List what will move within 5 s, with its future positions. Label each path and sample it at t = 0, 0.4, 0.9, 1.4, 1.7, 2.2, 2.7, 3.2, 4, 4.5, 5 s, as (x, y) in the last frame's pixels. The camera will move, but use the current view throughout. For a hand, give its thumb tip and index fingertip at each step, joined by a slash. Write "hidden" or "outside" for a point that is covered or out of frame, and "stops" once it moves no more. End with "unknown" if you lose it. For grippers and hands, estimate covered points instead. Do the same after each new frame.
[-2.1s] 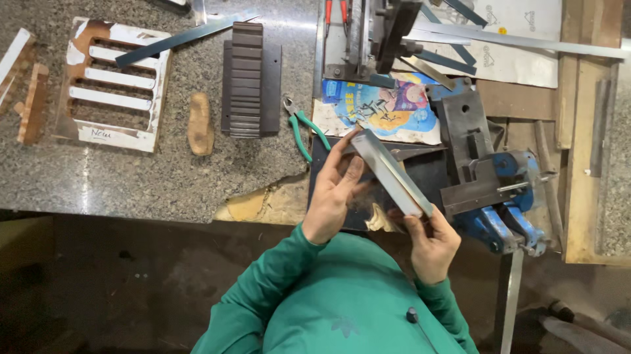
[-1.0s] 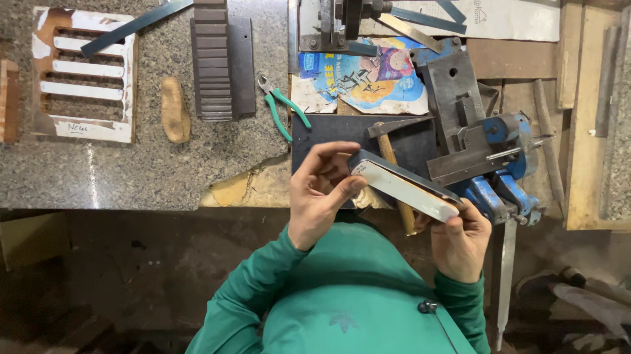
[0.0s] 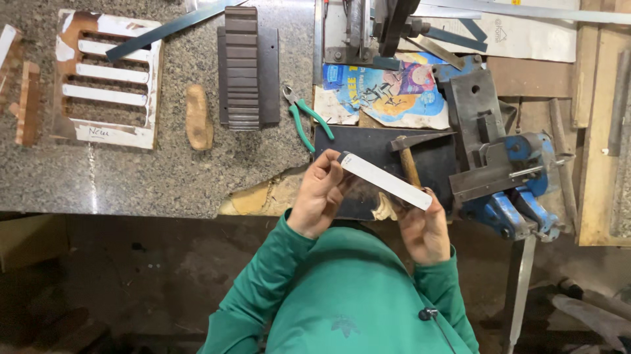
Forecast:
white-faced wooden slat: (385, 181) (359, 149) (347, 150) (335, 151) (335, 151) (335, 151) (335, 151) (335, 151) (335, 151) (374, 156) (384, 183)
bent dark steel strip: (380, 187) (355, 165) (383, 92) outside outside outside outside outside (309, 118) (251, 130) (374, 161)
wooden-handled hammer: (410, 169) (410, 169) (410, 169) (467, 138) (501, 104) (447, 59) (442, 50) (434, 143) (415, 162) (415, 176) (415, 176)
left hand: (335, 165)/(341, 160) (322, 152)/(328, 153) (385, 135)/(383, 134) outside outside outside outside outside (279, 122)/(286, 120) (226, 135)/(234, 130) (332, 154)/(344, 148)
right hand: (439, 207)/(423, 190) (396, 176)/(375, 176) (404, 185)/(421, 174) (451, 173)/(460, 162) (473, 107)/(462, 106) (422, 45)/(437, 23) (420, 35)/(435, 14) (423, 140)/(430, 134) (394, 178)/(413, 162) (374, 179)/(382, 163) (386, 212)/(400, 182)

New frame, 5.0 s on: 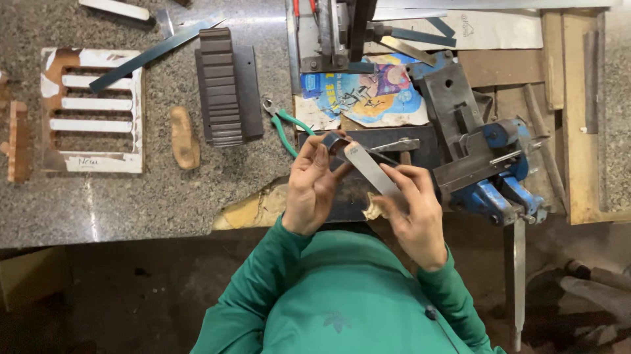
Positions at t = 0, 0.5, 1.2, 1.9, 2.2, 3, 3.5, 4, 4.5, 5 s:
white-faced wooden slat: (373, 171) (390, 178) (406, 187) (379, 176) (350, 177) (345, 177) stops
bent dark steel strip: (360, 150) (397, 163) (408, 168) (338, 137) (379, 115) (465, 69) (449, 78) (442, 78) (451, 75) (479, 56)
long steel bender lever: (517, 277) (517, 277) (517, 277) (517, 277) (517, 277) (475, 281) (470, 289) (469, 288) (470, 279) (522, 268)
left hand: (319, 148)/(330, 142) (353, 160)/(366, 156) (359, 162)/(371, 162) (327, 140)/(331, 133) (359, 171)/(368, 159) (434, 98)/(449, 91) (421, 96)/(438, 91) (419, 97)/(434, 91) (426, 96)/(439, 91) (447, 90)/(449, 76)
right hand: (378, 199)/(388, 168) (403, 201)/(415, 175) (411, 204)/(426, 174) (387, 195)/(395, 175) (355, 187)/(360, 171) (487, 317)/(499, 326) (496, 329)/(509, 332) (491, 326)/(501, 332) (485, 318)/(500, 319) (471, 234)/(481, 222)

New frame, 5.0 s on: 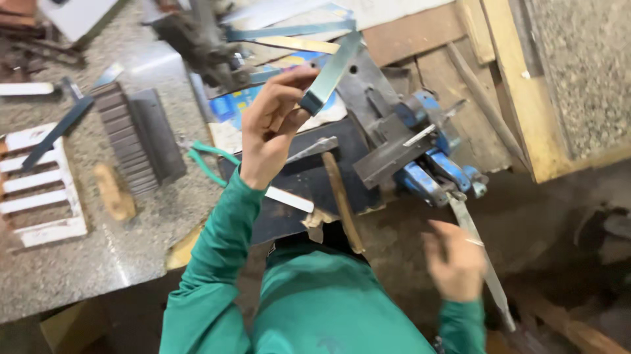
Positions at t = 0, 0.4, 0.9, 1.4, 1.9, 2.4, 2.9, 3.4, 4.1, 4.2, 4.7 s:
white-faced wooden slat: (286, 199) (291, 192) (266, 207) (269, 231) (282, 232) (279, 226) (304, 218) (313, 214) (293, 217) (293, 217) (290, 212)
bent dark steel strip: (331, 73) (243, 146) (253, 183) (264, 211) (274, 213) (276, 211) (299, 203) (307, 200) (290, 206) (291, 206) (287, 200)
left hand: (311, 116)/(307, 102) (191, 169)/(199, 156) (200, 195)/(209, 184) (207, 229)/(224, 217) (239, 251)/(240, 219) (216, 222)/(237, 199) (229, 224)/(249, 197) (251, 221)/(259, 192) (230, 211)/(236, 180) (230, 212)/(236, 181) (241, 221)/(230, 179)
right hand: (427, 237)/(434, 223) (305, 204)/(306, 187) (299, 219)/(289, 205) (312, 233)/(292, 222) (329, 239)/(302, 221) (314, 248)/(318, 213) (364, 229)/(369, 205) (363, 236)/(378, 204) (336, 251)/(349, 215) (337, 247)/(351, 216) (341, 233)/(351, 213)

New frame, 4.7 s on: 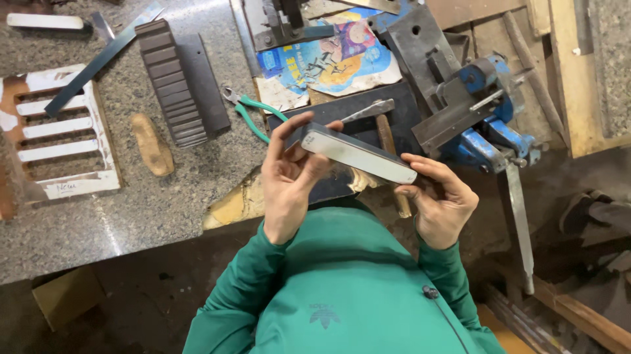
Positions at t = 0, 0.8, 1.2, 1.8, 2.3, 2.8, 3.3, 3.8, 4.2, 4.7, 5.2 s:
white-faced wooden slat: (359, 157) (303, 156) (310, 136) (327, 142) (328, 146) (285, 138) hidden hidden hidden hidden (231, 164)
bent dark steel strip: (359, 144) (292, 151) (310, 148) (324, 152) (325, 152) (272, 138) (261, 172) (262, 176) (259, 178) (251, 173) (226, 170)
wooden-handled hammer: (385, 138) (385, 138) (385, 138) (385, 138) (385, 138) (385, 138) (387, 139) (333, 165) (283, 171) (277, 187) (320, 158)
left hand: (324, 158)/(308, 116) (295, 167)/(289, 138) (277, 139)/(272, 113) (283, 137)/(287, 128) (297, 143)/(292, 131) (282, 147)/(266, 119) (262, 178)/(254, 160) (261, 184)/(253, 164) (259, 181)/(248, 165) (251, 178)/(238, 163) (237, 171)/(225, 155)
right hand: (399, 183)/(414, 162) (336, 164)/(343, 141) (351, 158)/(346, 140) (378, 167)/(366, 142) (376, 168)/(355, 158) (370, 158)/(382, 147) (389, 157)/(403, 142) (354, 194)/(359, 162) (320, 201)/(308, 171) (301, 212)/(289, 187) (338, 190)/(335, 155)

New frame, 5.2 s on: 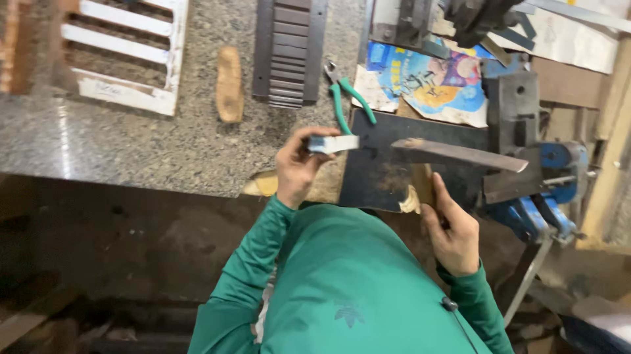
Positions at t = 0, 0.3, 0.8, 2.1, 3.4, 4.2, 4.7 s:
white-faced wooden slat: (340, 144) (339, 161) (382, 183) (439, 180) (380, 155) stops
bent dark steel strip: (320, 145) (328, 149) (384, 172) (442, 167) (431, 121) outside outside
wooden-handled hammer: (425, 172) (432, 189) (441, 199) (441, 199) (436, 182) (569, 152) (579, 57)
left hand: (331, 151)/(327, 130) (309, 165)/(312, 131) (351, 183)/(357, 146) (387, 172)/(391, 157) (411, 173)/(419, 164) outside outside
right hand: (424, 207)/(438, 175) (430, 204)/(438, 179) (433, 210)/(453, 178) (492, 209)/(480, 172) (426, 194)/(446, 185) (555, 160)/(538, 133) (547, 50)/(552, 34)

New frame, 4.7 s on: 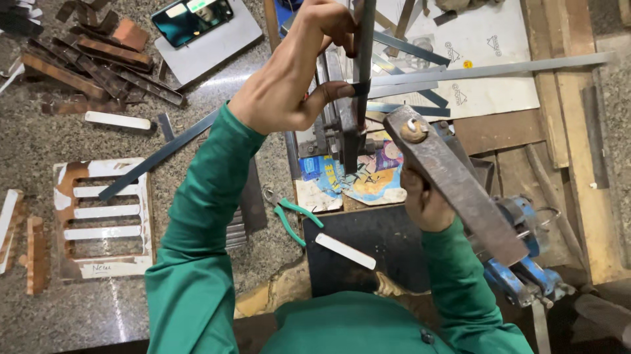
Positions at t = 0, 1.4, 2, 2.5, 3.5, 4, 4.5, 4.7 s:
bent dark steel strip: (359, 59) (361, 57) (366, 161) (359, 272) (378, 243) (378, 246) stops
wooden-handled hammer: (439, 172) (404, 169) (406, 245) (403, 231) stops
left hand: (341, 80)/(344, 33) (335, 76)/outside (332, 219)/(363, 215) (340, 275)/(343, 271) (225, 16)/outside (223, 14)/outside (232, 29)/(196, 2) (262, 98)/(254, 103)
right hand: (412, 170)/(413, 156) (392, 139)/(397, 106) (403, 261)/(414, 238) (357, 285)/(377, 248) (385, 260)/(385, 228) (384, 262)/(384, 229) (381, 261)/(382, 229) (375, 259)/(381, 227)

